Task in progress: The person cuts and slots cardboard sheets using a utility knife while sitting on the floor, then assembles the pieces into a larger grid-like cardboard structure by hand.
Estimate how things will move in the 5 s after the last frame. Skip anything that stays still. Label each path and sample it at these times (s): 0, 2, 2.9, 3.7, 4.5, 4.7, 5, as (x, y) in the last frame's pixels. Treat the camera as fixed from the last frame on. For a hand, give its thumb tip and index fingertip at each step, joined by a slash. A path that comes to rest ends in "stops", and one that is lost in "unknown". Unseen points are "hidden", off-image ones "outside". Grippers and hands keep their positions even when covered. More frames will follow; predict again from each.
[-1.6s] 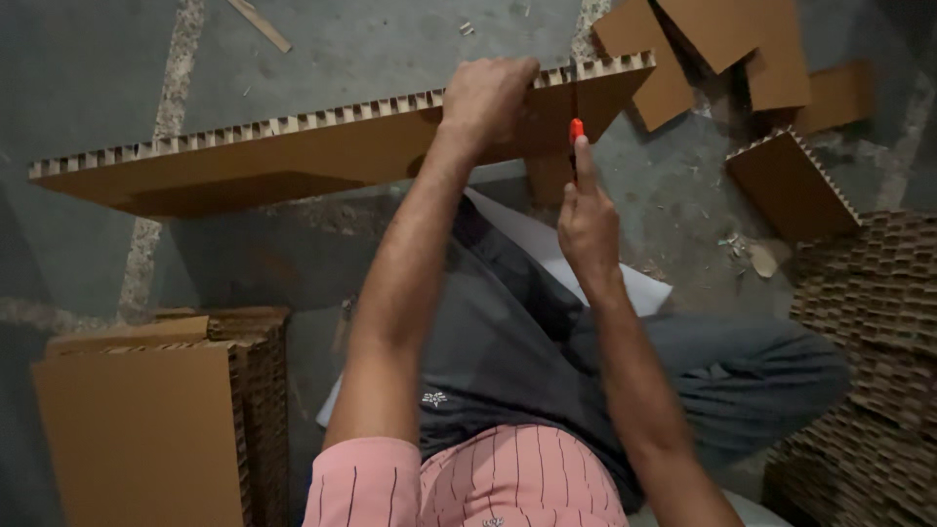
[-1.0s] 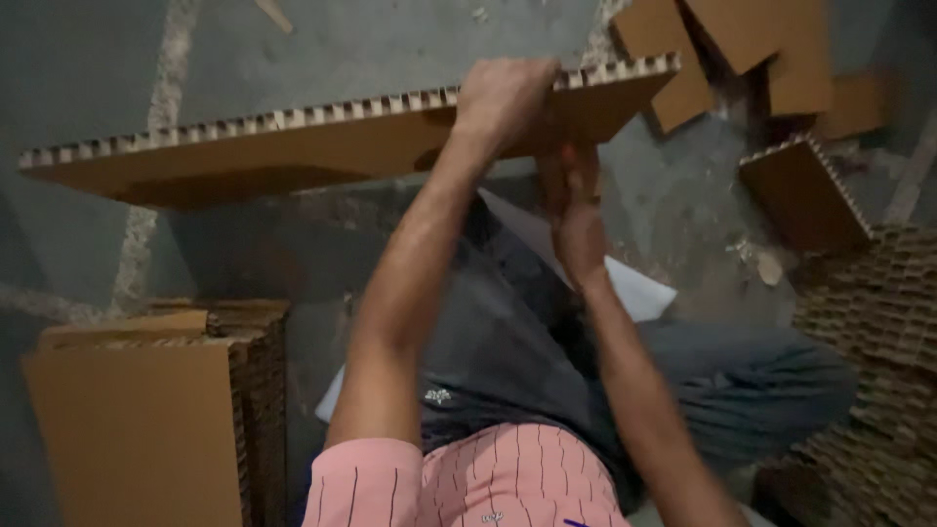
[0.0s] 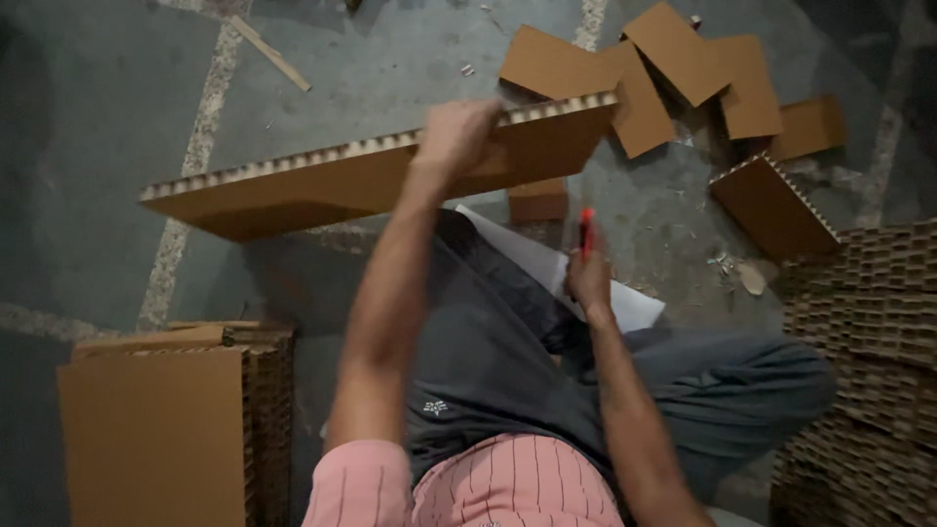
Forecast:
orange utility knife: (587, 230) (555, 215) (587, 186) (641, 164) (600, 191) (633, 193) (580, 150)
honeycomb cardboard panel: (381, 170) (436, 171) (307, 191) (426, 142) (419, 164) (422, 162) (422, 148)
left hand: (493, 143)/(491, 123) (510, 142)/(519, 108) (450, 141)/(445, 124) (503, 115)/(501, 99) (504, 130)/(494, 120) (511, 127)/(503, 111) (513, 118)/(510, 97)
right hand: (581, 242)/(594, 209) (564, 232)/(563, 207) (580, 212)/(595, 169) (619, 184)/(663, 150) (582, 203)/(591, 195) (611, 207)/(635, 186) (574, 196)/(591, 150)

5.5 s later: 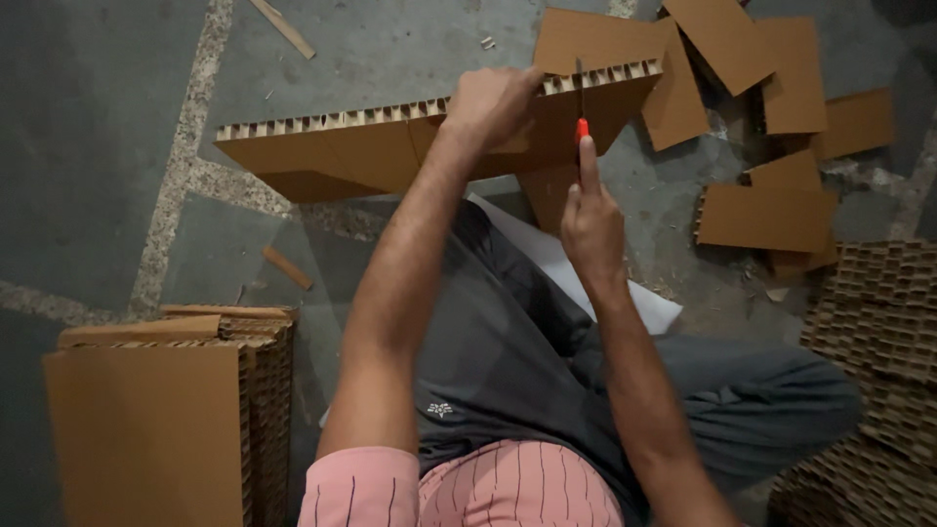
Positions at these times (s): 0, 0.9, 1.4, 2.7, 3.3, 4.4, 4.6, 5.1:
orange utility knife: (581, 135) (698, 184) (621, 180) hidden (668, 215) (572, 145) (560, 164) (574, 198)
honeycomb cardboard panel: (432, 139) (411, 139) (470, 141) (447, 160) (511, 155) (515, 135) (513, 130) (479, 146)
left hand: (526, 113)/(529, 83) (480, 119)/(477, 85) (520, 120)/(519, 99) (521, 138)/(531, 105) (517, 145)/(518, 117) (513, 125)/(515, 103) (510, 124)/(514, 102) (506, 125)/(505, 103)
right hand: (573, 188)/(591, 135) (664, 204)/(676, 194) (603, 210)/(636, 164) (555, 235)/(558, 204) (646, 231)/(689, 190) (561, 196)/(581, 146) (548, 205)/(564, 164) (574, 216)/(572, 176)

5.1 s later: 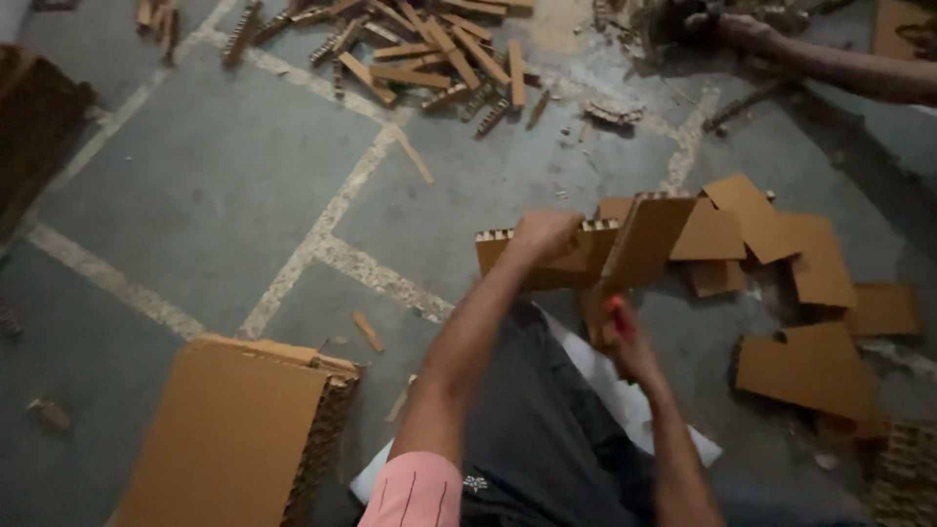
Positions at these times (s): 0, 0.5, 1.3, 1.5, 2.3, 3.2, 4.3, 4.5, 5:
orange utility knife: (618, 315) (708, 334) (645, 275) (641, 270) (612, 323) (708, 337) (649, 285) (652, 278) (637, 287)
honeycomb cardboard panel: (546, 256) (643, 272) (621, 257) (618, 255) (588, 256) (641, 306) (617, 263) stops
left hand: (570, 244)/(572, 229) (587, 256)/(594, 240) (584, 249)/(587, 227) (581, 248)/(590, 225) (579, 249)/(587, 223) (596, 337)/(592, 327) (608, 255)/(606, 234) (607, 252)/(610, 233) (611, 241)/(613, 233)
right hand: (616, 330)/(618, 297) (685, 347)/(725, 318) (631, 310)/(653, 275) (628, 307)/(649, 270) (614, 341)/(622, 316) (668, 335)/(671, 318) (635, 322)/(658, 287) (637, 315)/(657, 277) (623, 325)/(640, 292)

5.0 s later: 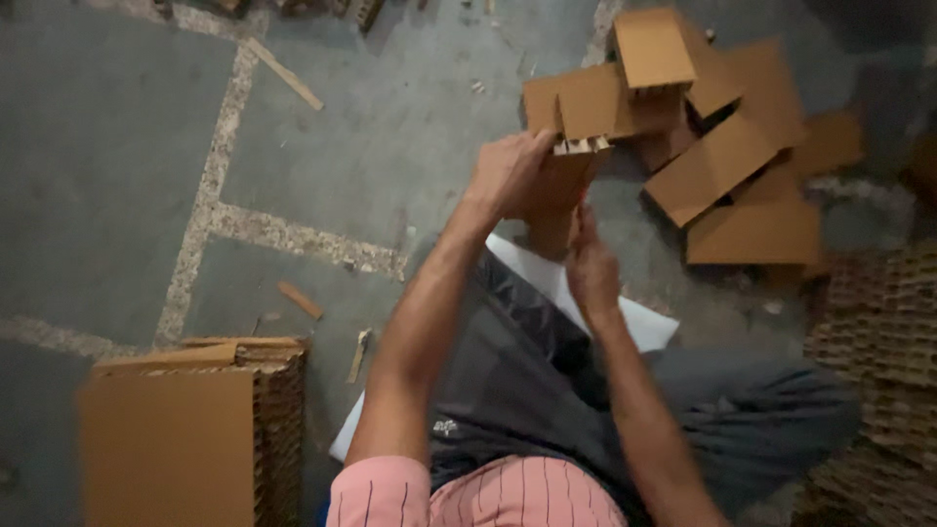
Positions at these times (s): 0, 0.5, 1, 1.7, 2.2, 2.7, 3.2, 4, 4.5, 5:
orange utility knife: (583, 202) (587, 279) (593, 325) (651, 296) (646, 124) (615, 286) (585, 292) stops
honeycomb cardboard panel: (556, 179) (534, 193) (508, 222) (555, 206) (517, 183) (482, 180) (489, 153) (569, 229) (521, 211) (532, 215)
rectangular cardboard piece: (603, 104) (603, 104) (603, 104) (603, 104) (603, 104) (603, 104) (603, 104) (603, 104) (598, 101) (581, 76)
rectangular cardboard piece: (653, 50) (653, 50) (653, 50) (653, 50) (653, 50) (653, 50) (653, 50) (701, 52) (648, 92) (637, 78)
narrow cardboard strip: hidden (638, 256) (638, 256) (638, 256) (626, 114) outside stops
left hand: (545, 156)/(545, 144) (514, 180)/(518, 157) (464, 245)/(456, 223) (495, 199)/(494, 187) (463, 183)/(451, 175) (424, 151)/(427, 141) (440, 129)/(440, 116) (580, 185)/(575, 163) (530, 167)/(516, 147) (539, 172)/(516, 158)
right hand: (575, 243)/(587, 204) (579, 288)/(593, 254) (603, 321)/(601, 306) (637, 287)/(657, 270) (643, 122)/(643, 121) (611, 294)/(614, 279) (582, 265)/(602, 230) (699, 77)/(758, 38) (642, 117)/(653, 72) (625, 105)/(628, 50)

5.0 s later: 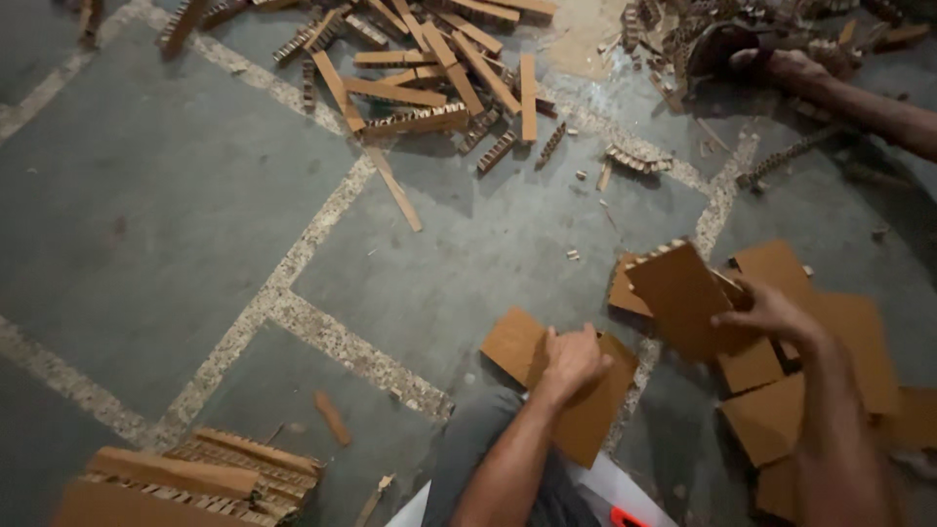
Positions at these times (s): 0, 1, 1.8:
honeycomb cardboard panel: (590, 398) (603, 348) (642, 281)
rectangular cardboard piece: (685, 300) (661, 334) (678, 272)
rectangular cardboard piece: (725, 305) (688, 323) (681, 286)
left hand: (609, 358)/(587, 335) (631, 306)/(607, 283) (670, 341)/(651, 269)
right hand: (709, 326)/(718, 275) (657, 359)/(714, 327) (716, 356)/(718, 339)

